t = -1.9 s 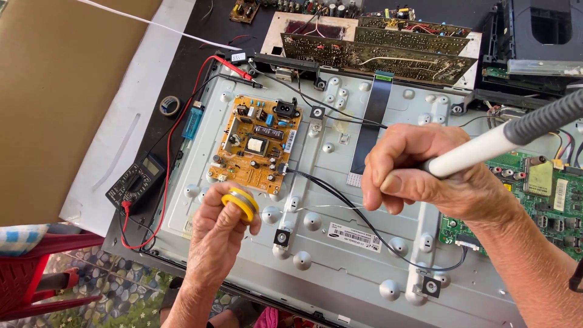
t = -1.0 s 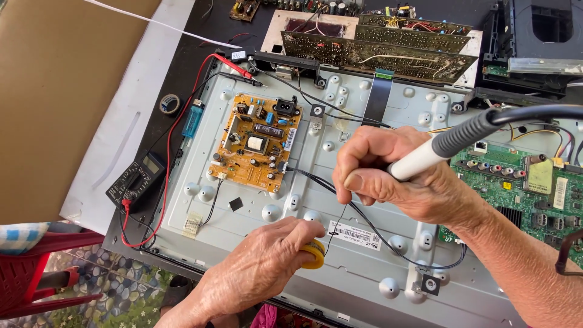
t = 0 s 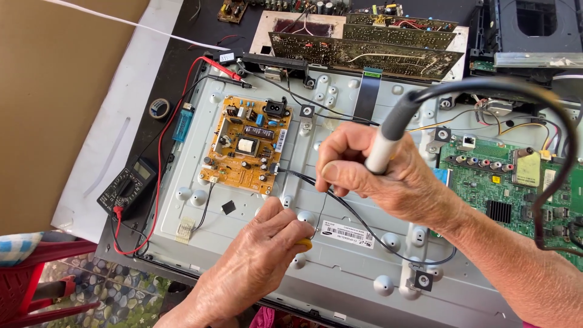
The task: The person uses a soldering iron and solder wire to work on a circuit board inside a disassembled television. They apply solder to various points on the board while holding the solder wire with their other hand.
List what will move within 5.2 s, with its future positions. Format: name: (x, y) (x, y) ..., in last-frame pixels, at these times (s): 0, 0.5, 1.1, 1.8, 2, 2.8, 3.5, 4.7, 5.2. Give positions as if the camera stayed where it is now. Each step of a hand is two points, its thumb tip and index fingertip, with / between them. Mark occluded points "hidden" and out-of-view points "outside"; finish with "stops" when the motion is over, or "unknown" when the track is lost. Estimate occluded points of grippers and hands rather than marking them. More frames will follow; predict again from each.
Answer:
white and gray soldering iron: (383, 151) (364, 202) (378, 141) (362, 133) (357, 136) (340, 153) (338, 186) (305, 159) (299, 162)
yellow spool of solder wire: (302, 243) (300, 213) (298, 177) (318, 185) (316, 189) (302, 176) (286, 176) (269, 189) (260, 188)
left hand: (307, 237)/(305, 241) (288, 191)/(298, 198) (308, 169)/(308, 162) (276, 189)/(311, 163) (288, 180)/(306, 164) (302, 195)/(297, 163) (276, 189)/(274, 160) (263, 193)/(271, 186) (273, 188)/(261, 187)
right hand: (326, 170)/(329, 178) (308, 201)/(314, 207) (331, 174)/(328, 149) (321, 170)/(317, 168) (318, 175)/(316, 171) (306, 178)/(301, 177) (308, 192)/(295, 181) (284, 186)/(297, 194) (275, 188)/(291, 193)

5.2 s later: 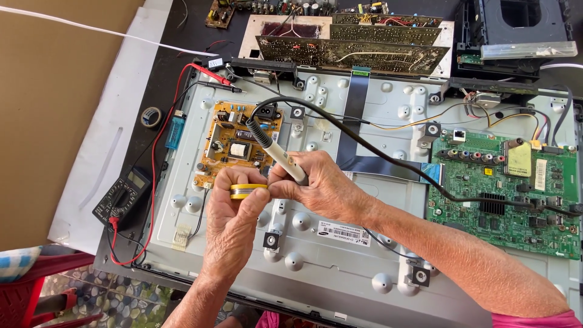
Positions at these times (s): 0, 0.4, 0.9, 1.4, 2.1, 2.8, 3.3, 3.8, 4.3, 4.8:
white and gray soldering iron: (286, 164) (285, 182) (298, 170) (286, 185) (290, 181) (282, 186) (350, 116) (362, 145) (352, 166) (349, 167)
yellow spool of solder wire: (249, 191) (246, 186) (234, 188) (251, 188) (247, 190) (244, 204) (225, 203) (231, 183) hidden hidden
left hand: (261, 191)/(250, 191) (246, 180)/(238, 188) (232, 186)/(226, 190) (249, 182)/(249, 186) (246, 194)/(246, 182) (238, 207)/(237, 194) (224, 198)/(230, 187) (225, 187)/(246, 172) (249, 182)/(259, 175) (244, 188)/(254, 181)
right hand: (263, 191)/(280, 195) (260, 188)/(256, 177) (271, 199)/(275, 176) (260, 194)/(264, 180) (265, 182)/(270, 182) (269, 190)/(272, 185) (310, 127)/(297, 143) (300, 169)/(289, 170) (298, 194)/(292, 178) (296, 196)/(291, 180)

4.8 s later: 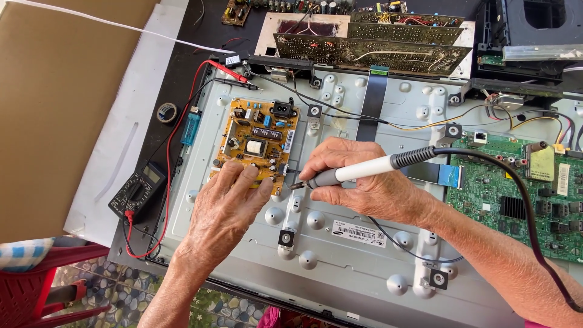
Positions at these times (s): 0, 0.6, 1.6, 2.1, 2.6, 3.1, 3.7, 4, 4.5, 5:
white and gray soldering iron: (363, 169) (361, 168) (353, 180) (354, 163) (353, 157) (352, 156) (352, 154) (352, 152) (358, 150) (356, 154)
left hand: (254, 187)/(264, 180) (265, 182)/(274, 178) (265, 167)/(276, 177) (258, 168)/(267, 177) (260, 177)/(267, 176) (257, 176)/(260, 180) (261, 189)/(255, 191) (262, 194)/(264, 191) (265, 198)/(267, 191) (263, 200)/(268, 188)
right hand: (308, 197)/(303, 180) (309, 195)/(305, 179) (299, 193)/(295, 182) (303, 184)/(300, 169) (304, 178)/(305, 162) (303, 179)/(305, 164) (303, 176)/(307, 160) (306, 174)/(312, 161) (309, 169)/(315, 155) (306, 174)/(307, 163)

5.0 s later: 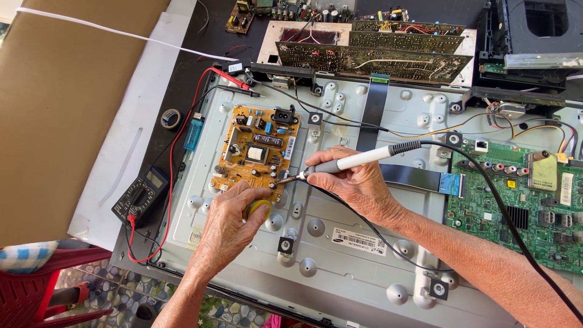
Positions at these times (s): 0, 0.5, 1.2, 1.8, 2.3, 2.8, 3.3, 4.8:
white and gray soldering iron: (358, 159) (356, 167) (350, 187) (356, 185) (350, 184) (353, 175) (355, 173) (362, 183)
left hand: (265, 205)/(271, 192) (266, 208)/(271, 197) (264, 212)/(272, 200) (266, 213)/(274, 201) (263, 215)/(274, 201) (265, 186)/(278, 183) (264, 172)/(282, 176) (264, 176)/(279, 176)
right hand: (308, 179)/(309, 169) (305, 187)/(305, 174) (300, 202)/(301, 183) (303, 197)/(305, 180) (300, 199)/(300, 180) (298, 187)/(302, 172) (300, 185)/(305, 171) (304, 192)/(304, 178)

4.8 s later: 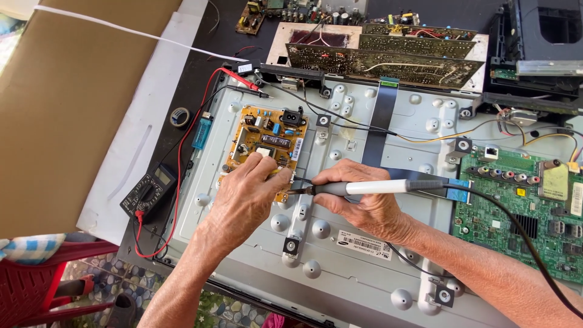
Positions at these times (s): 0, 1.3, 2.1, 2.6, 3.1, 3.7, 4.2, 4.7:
white and gray soldering iron: (370, 188) (367, 180) (356, 178) (327, 207) (331, 206) (340, 187) (336, 174) (339, 155)
yellow spool of solder wire: hidden (269, 207) (263, 203) (258, 185) (281, 179) (281, 179) (291, 182) (280, 172)
left hand: (271, 178)/(286, 178) (268, 197)/(274, 188) (263, 195)/(265, 185) (256, 175)/(256, 162) (274, 170)/(274, 154) (278, 171)/(276, 156) (288, 175)/(293, 161) (273, 164)/(279, 150)
right hand: (311, 195)/(311, 181) (311, 205)/(305, 183) (315, 183)/(309, 182) (294, 201)/(298, 209) (295, 197)/(294, 203) (288, 192)/(293, 181) (299, 180)/(303, 176) (289, 172)/(290, 170)

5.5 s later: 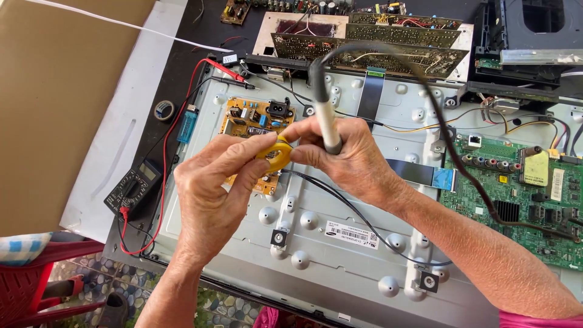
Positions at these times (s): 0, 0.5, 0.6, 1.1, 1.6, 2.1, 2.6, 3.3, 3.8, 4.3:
white and gray soldering iron: (327, 126) (320, 120) (314, 124) (314, 176) outside outside outside outside outside outside
yellow spool of solder wire: (273, 155) (266, 151) (262, 153) (257, 180) (255, 188) (362, 197) (439, 204) (443, 195) (433, 184) (435, 187)
left hand: (266, 157)/(271, 136) (255, 155)/(255, 131) (251, 159)/(251, 134) (245, 183)/(247, 163) (244, 194)/(244, 177) (365, 237)/(391, 230) (432, 204)/(455, 194) (432, 187)/(456, 177) (422, 177)/(442, 166) (423, 181)/(445, 169)
right hand: (290, 155)/(281, 139) (282, 143)/(291, 152) (278, 147)/(287, 155) (284, 187)/(282, 175) outside/(476, 146) (520, 236)/(526, 200) outside/(566, 216) (513, 224)/(519, 213) (517, 218)/(523, 209) (510, 221)/(521, 208)

